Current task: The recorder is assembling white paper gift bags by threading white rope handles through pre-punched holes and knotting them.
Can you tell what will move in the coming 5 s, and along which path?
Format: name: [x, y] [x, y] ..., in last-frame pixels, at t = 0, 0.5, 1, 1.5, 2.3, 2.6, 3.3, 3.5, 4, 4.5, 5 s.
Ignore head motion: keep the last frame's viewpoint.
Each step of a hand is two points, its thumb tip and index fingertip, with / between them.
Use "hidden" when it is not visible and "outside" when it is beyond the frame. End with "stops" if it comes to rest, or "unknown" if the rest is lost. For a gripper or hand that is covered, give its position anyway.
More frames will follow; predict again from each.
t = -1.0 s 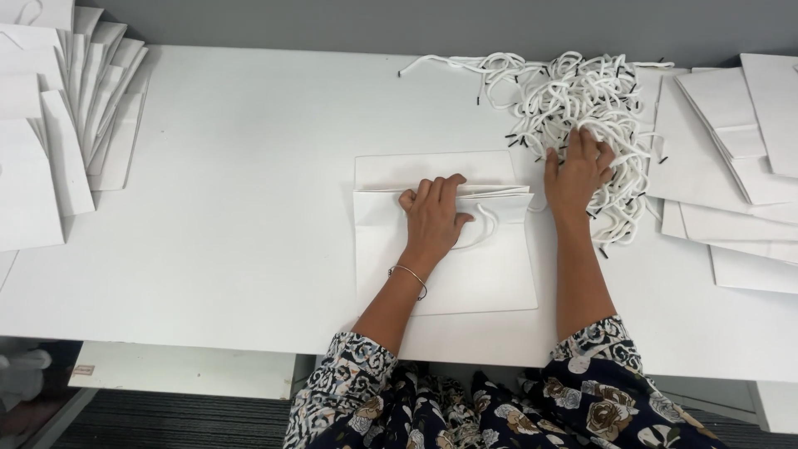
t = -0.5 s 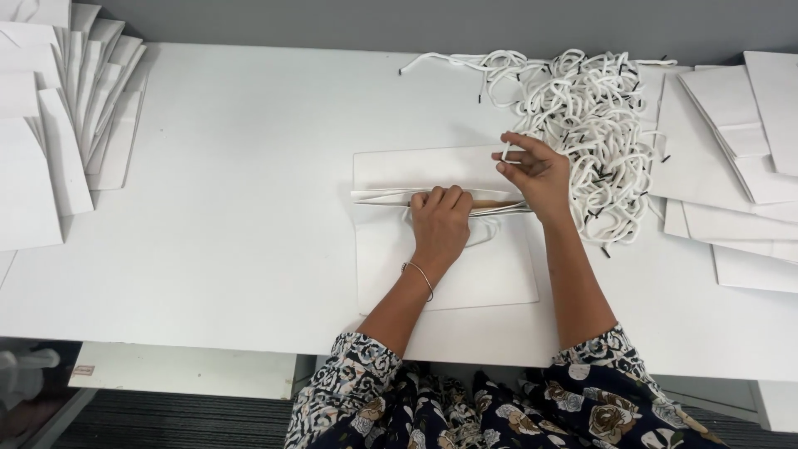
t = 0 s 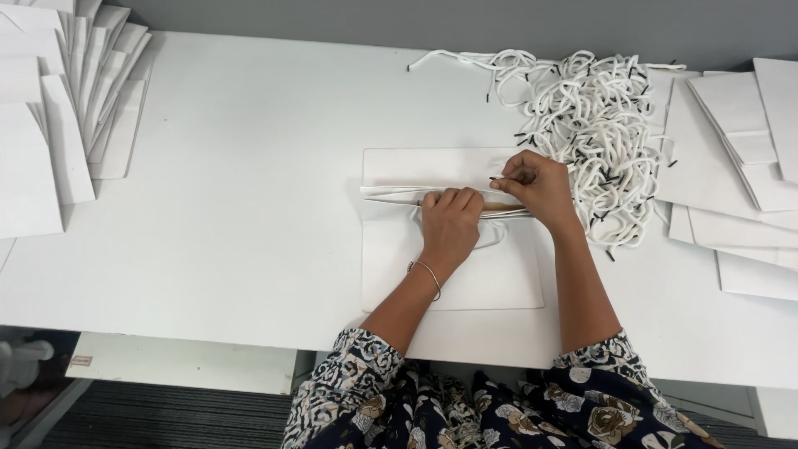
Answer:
white rope handle with black tips: [505, 165] [500, 164] [501, 166] [502, 168] [502, 170] [518, 166] [530, 170] [530, 172] [516, 175] [536, 167] [576, 164]
left hand: [469, 208]/[477, 204] [472, 211]/[482, 208] [473, 212]/[481, 208] [472, 212]/[481, 207] [472, 216]/[479, 206] [469, 214]/[476, 206] [469, 213]/[473, 207] [468, 215]/[474, 208] [468, 216]/[471, 213] [430, 200]/[427, 179] [431, 199]/[436, 192]
right hand: [496, 182]/[507, 176] [504, 189]/[498, 185] [502, 194]/[498, 193] [499, 195]/[495, 189] [499, 202]/[490, 190] [492, 210]/[485, 200] [484, 202]/[485, 201] [484, 181]/[486, 182] [523, 164]/[522, 155] [553, 151]/[555, 142] [637, 130]/[640, 125]

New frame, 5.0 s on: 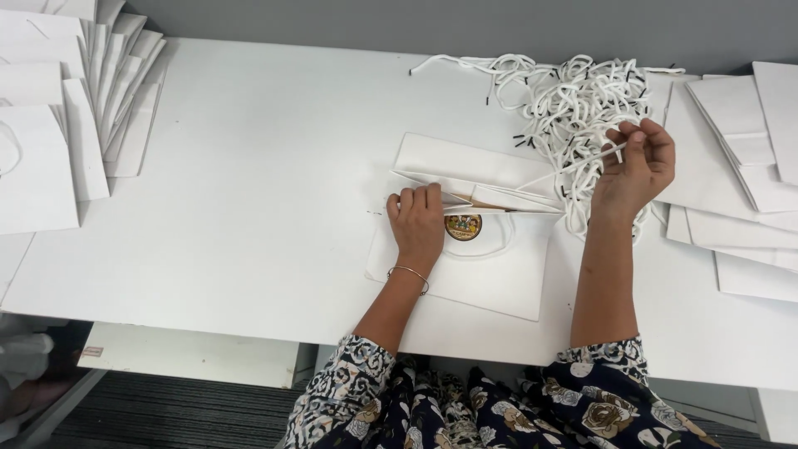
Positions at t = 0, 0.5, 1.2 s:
white rope handle with black tips: [576, 163] [534, 179] [505, 171]
left hand: [430, 199]/[435, 192] [427, 207]/[429, 202] [427, 224]/[433, 220]
right hand: [638, 129]/[641, 124] [537, 179]/[514, 171] [498, 178]/[496, 165]

